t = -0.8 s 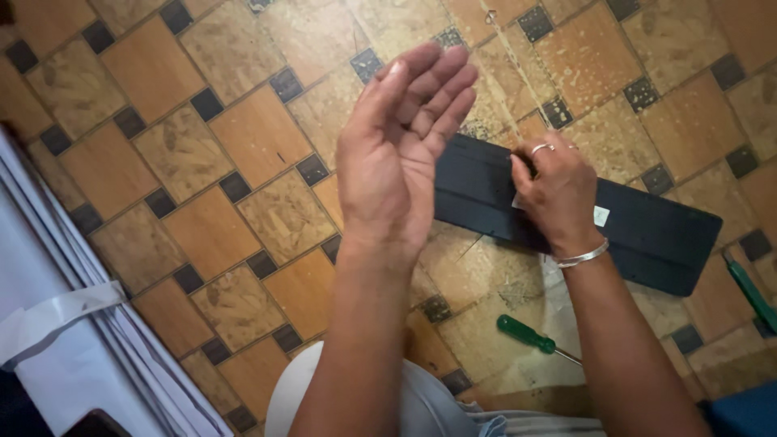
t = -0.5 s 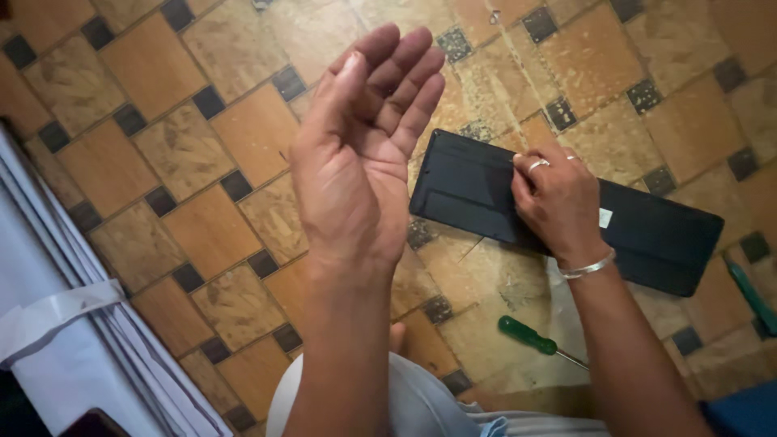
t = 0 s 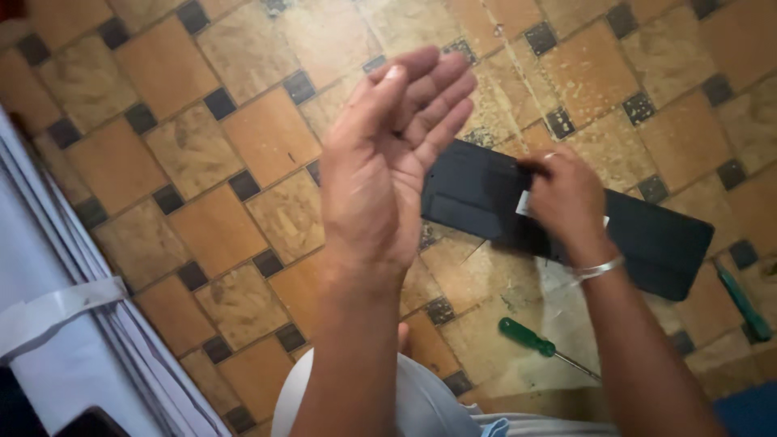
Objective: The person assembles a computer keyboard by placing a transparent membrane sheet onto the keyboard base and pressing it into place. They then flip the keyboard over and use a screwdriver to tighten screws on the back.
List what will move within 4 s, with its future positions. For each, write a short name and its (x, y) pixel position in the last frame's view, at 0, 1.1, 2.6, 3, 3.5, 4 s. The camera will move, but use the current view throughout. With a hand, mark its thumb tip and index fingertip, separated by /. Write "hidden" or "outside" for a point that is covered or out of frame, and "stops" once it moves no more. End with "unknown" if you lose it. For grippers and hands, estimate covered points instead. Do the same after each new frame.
small dark screw: hidden (457, 124) (402, 142) (418, 142) hidden hidden
left hand: (385, 76)/(426, 50) (440, 79)/(465, 58) (374, 76)/(428, 37) (375, 70)/(458, 50) (370, 65)/(438, 44) (328, 68)/(385, 34)
right hand: (542, 174)/(525, 162) (466, 120)/(467, 106) (479, 100)/(478, 100) (429, 129)/(422, 113) (423, 157)/(434, 142) (459, 148)/(463, 136)

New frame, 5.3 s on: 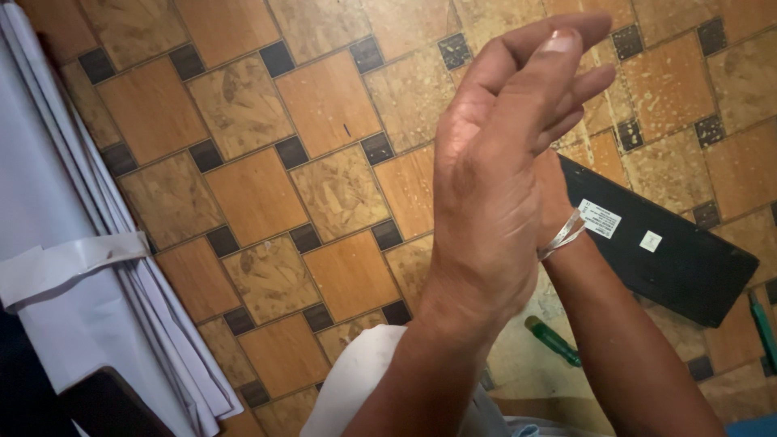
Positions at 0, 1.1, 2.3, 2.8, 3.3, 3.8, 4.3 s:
left hand: (538, 89)/(581, 70) (535, 104)/(586, 89) (536, 106)/(583, 92) (542, 69)/(584, 51) (566, 80)/(597, 73) (573, 84)/(595, 80) (592, 94)/(607, 90)
right hand: (540, 119)/(573, 71) (486, 168)/(478, 132) (499, 193)/(501, 180) (542, 201)/(534, 180) outside (776, 306)/(772, 291) (759, 308)/(762, 304)

